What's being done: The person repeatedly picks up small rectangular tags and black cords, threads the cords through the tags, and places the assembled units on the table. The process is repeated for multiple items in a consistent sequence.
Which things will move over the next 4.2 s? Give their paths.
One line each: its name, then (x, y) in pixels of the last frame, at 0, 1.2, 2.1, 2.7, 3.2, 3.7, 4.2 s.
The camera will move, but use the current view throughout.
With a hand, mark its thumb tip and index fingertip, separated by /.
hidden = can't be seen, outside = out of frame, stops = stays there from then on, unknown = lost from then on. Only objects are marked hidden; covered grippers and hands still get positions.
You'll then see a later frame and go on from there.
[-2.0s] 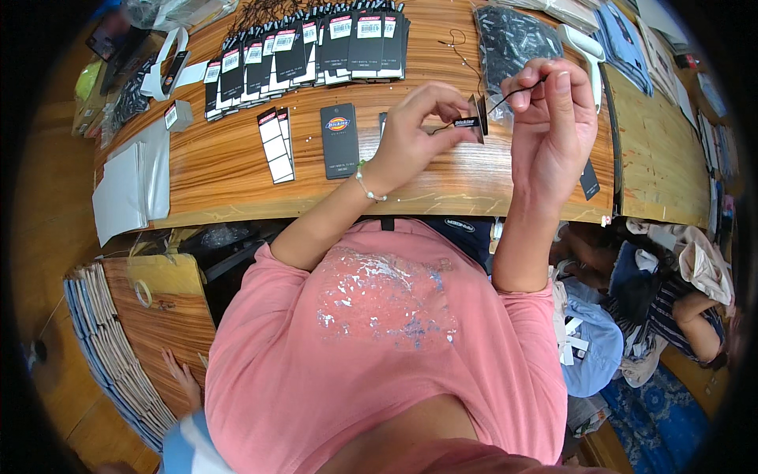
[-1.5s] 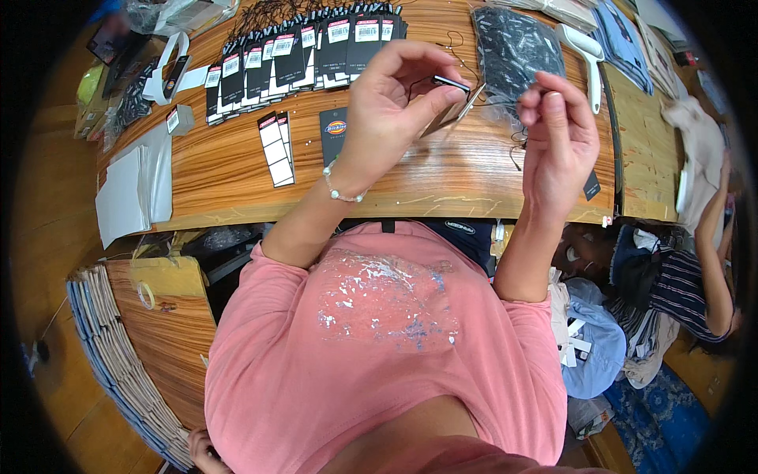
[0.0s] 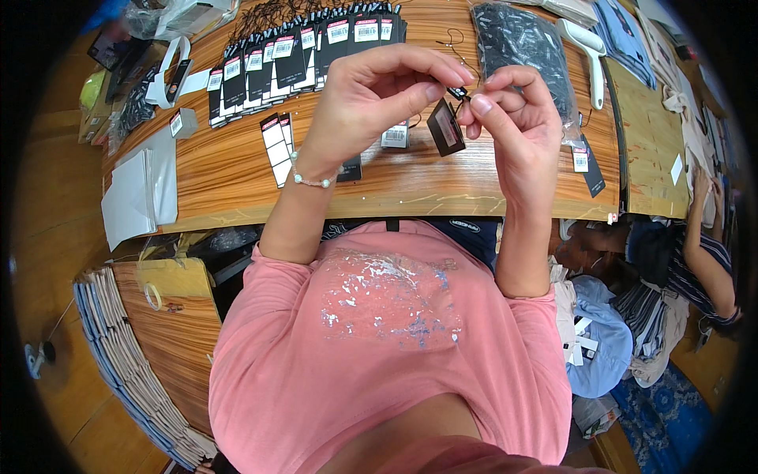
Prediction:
black hang tag set with cord: (445, 127) (446, 152) (423, 113) (338, 49) (302, 65) (313, 55) (313, 55)
black Dickies hang tag: (349, 169) (349, 169) (349, 169) (349, 169) (349, 169) (349, 169) (312, 143)
left hand: (436, 92)/(452, 80) (442, 116)/(457, 113) (404, 97)/(405, 63) (320, 34)/(320, 20) (282, 58)/(268, 36) (287, 145)/(267, 114) (336, 147)/(333, 113)
right hand: (481, 98)/(489, 83) (467, 126)/(474, 117) (447, 40)/(425, 38) outside outside (388, 83)/(388, 77) (406, 130)/(410, 108)

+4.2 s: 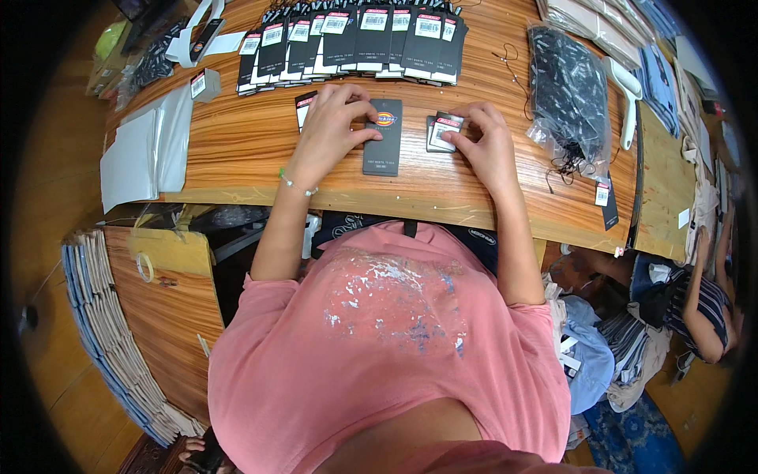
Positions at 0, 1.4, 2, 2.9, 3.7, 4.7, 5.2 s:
black Dickies hang tag: (383, 137) (505, 159) (491, 209) (483, 194) (507, 206) (494, 196) (515, 142)
small barcode tag: (447, 132) (464, 145) (469, 189) (444, 170) (480, 188) (481, 184) (496, 133)
black cord with seal: hidden hidden (546, 171) (537, 167) (527, 168) (521, 160) (514, 171)
left hand: (374, 139)/(377, 103) (450, 140)/(452, 112) (468, 177)/(476, 163) (437, 158)/(449, 136) (475, 173)/(485, 160) (481, 174)/(491, 163) (488, 127)/(495, 103)
right hand: (449, 136)/(456, 114) (488, 161)/(504, 143) (489, 211)/(493, 207) (471, 186)/(468, 182) (531, 176)/(532, 168) (586, 150)/(586, 138) (520, 143)/(531, 131)

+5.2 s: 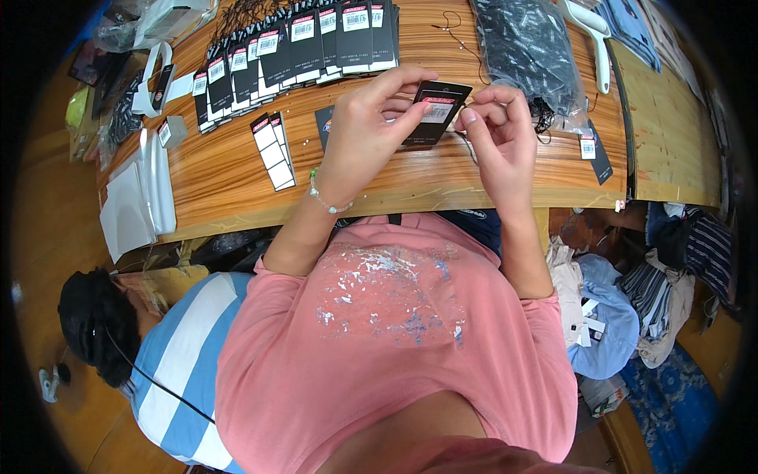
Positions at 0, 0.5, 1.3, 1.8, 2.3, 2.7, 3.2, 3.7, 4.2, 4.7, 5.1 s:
black Dickies hang tag: (432, 118) (435, 111) (449, 100) (403, 73) (448, 129) (445, 150) (468, 126) (445, 137) (469, 153) (463, 150) (461, 146)
small barcode tag: (436, 110) (438, 106) hidden hidden hidden (446, 135) hidden hidden hidden hidden hidden
black cord with seal: (468, 145) (456, 130) (468, 152) (444, 156) (474, 121) (464, 116) (462, 111) (450, 130) (448, 143) (439, 140) (435, 129)
narrow white label tag: (272, 152) (272, 152) (272, 152) (272, 152) (272, 152) (272, 152) (273, 151) (405, 103) (460, 105) (462, 108) (461, 98)
left hand: (429, 105)/(430, 78) (435, 110)/(434, 90) (428, 124)/(445, 109) (429, 136)/(449, 132) (435, 134)/(444, 121) (431, 131)/(437, 103) (268, 141)/(252, 116) (401, 91)/(393, 67) (449, 111)/(457, 97) (441, 114)/(448, 100) (439, 112)/(449, 99)
right hand: (467, 113)/(477, 97) (452, 109)/(465, 99) (459, 114)/(455, 88) (456, 110)/(451, 110) (551, 78)/(544, 73) (546, 79)/(546, 64) (543, 86)/(545, 63) (467, 109)/(481, 85) (473, 111)/(497, 91) (472, 109)/(491, 83) (472, 100)/(485, 76)

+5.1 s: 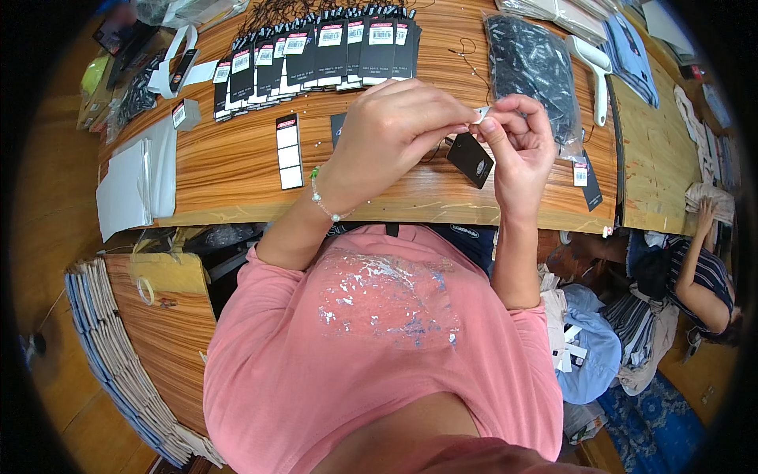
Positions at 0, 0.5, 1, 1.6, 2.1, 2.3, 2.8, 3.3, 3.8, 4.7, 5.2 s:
black Dickies hang tag: (470, 160) (467, 159) (464, 155) (433, 149) (452, 152) (466, 149) (468, 148) (465, 135) (451, 131) (437, 141) (441, 142)
black cord with seal: (448, 142) hidden hidden (477, 109) (407, 112) (483, 124) (466, 105) (483, 86) (511, 102) (443, 123) (436, 103)
narrow white label tag: (478, 115) (426, 83) (409, 80) (449, 113) (441, 105) (436, 103) (451, 90) (444, 113) (478, 111) hidden hidden
left hand: (455, 126)/(466, 116) (448, 130)/(466, 121) (441, 122)/(457, 116) (422, 119)/(437, 110) (419, 119)/(429, 107) (426, 126)/(433, 115) (479, 167)/(464, 106) (468, 150)/(454, 107) (466, 145)/(464, 110) (453, 142)/(443, 116) (446, 117)/(447, 97)
right hand: (484, 120)/(498, 100) (480, 113)/(473, 109) (468, 104)/(463, 107) (552, 93)/(544, 83) (542, 108)/(545, 91) (530, 124)/(529, 97) (488, 104)/(486, 85) (521, 94)/(527, 77) (555, 98)/(563, 83) (570, 102)/(575, 83) (509, 109)/(521, 79)

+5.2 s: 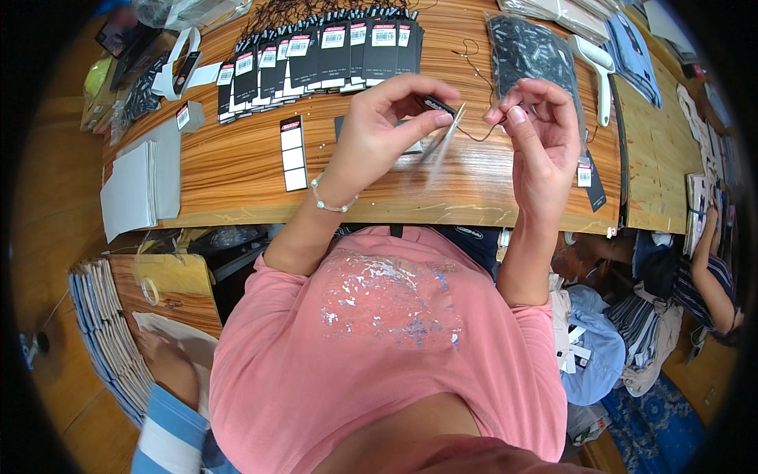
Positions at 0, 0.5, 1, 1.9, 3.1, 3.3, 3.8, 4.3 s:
black Dickies hang tag: (443, 145) (452, 144) (444, 145) (453, 172) (436, 158) (445, 154) (369, 152) (278, 63)
small barcode tag: (443, 129) (454, 137) (446, 141) hidden (446, 152) (452, 145) (378, 135) (282, 42)
black cord with seal: (438, 105) (438, 98) (447, 110) (456, 145) (495, 110) (476, 100) (425, 78) (298, 7)
narrow white label tag: hidden hidden hidden hidden hidden hidden (359, 194) (282, 93)
left hand: (449, 119)/(449, 99) (446, 113)/(440, 81) (451, 122)/(445, 94) (456, 159)/(459, 136) (439, 150)/(430, 91) (448, 147)/(445, 89) (383, 137)/(392, 96) (275, 52)/(272, 35)
right hand: (511, 110)/(523, 80) (476, 124)/(475, 113) (475, 122)/(483, 110) (470, 153)/(481, 137) (483, 114)/(451, 119) (490, 116)/(462, 113) (468, 22)/(443, 33) outside

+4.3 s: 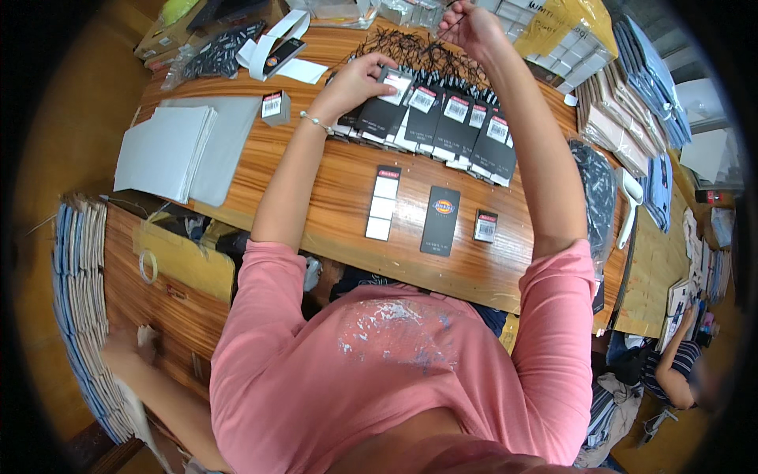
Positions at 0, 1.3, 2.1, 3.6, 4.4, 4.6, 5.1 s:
black Dickies hang tag: (384, 105) (410, 118) stops
small barcode tag: (393, 87) (413, 100) stops
black Dickies hang tag: (441, 220) (437, 219) (439, 220) (500, 274) (497, 272) (512, 298) (551, 326)
small barcode tag: (486, 226) (486, 226) (471, 244) (499, 266) (497, 269) (512, 295) (555, 315)
black cord with seal: hidden hidden hidden (599, 270) (620, 257) (632, 260) (651, 262)
left hand: (388, 95)/(389, 75) (430, 213)/(428, 180) (435, 196)/(438, 180) (495, 259)/(502, 241) (492, 262)/(498, 253) (508, 287)/(515, 279) (554, 300)/(562, 294)
right hand: (449, 2)/(447, 12) (495, 180)/(497, 169) (480, 241)/(488, 226) (631, 276)/(627, 275) (683, 268)/(680, 258) (696, 279)/(692, 269) (712, 290)/(713, 277)

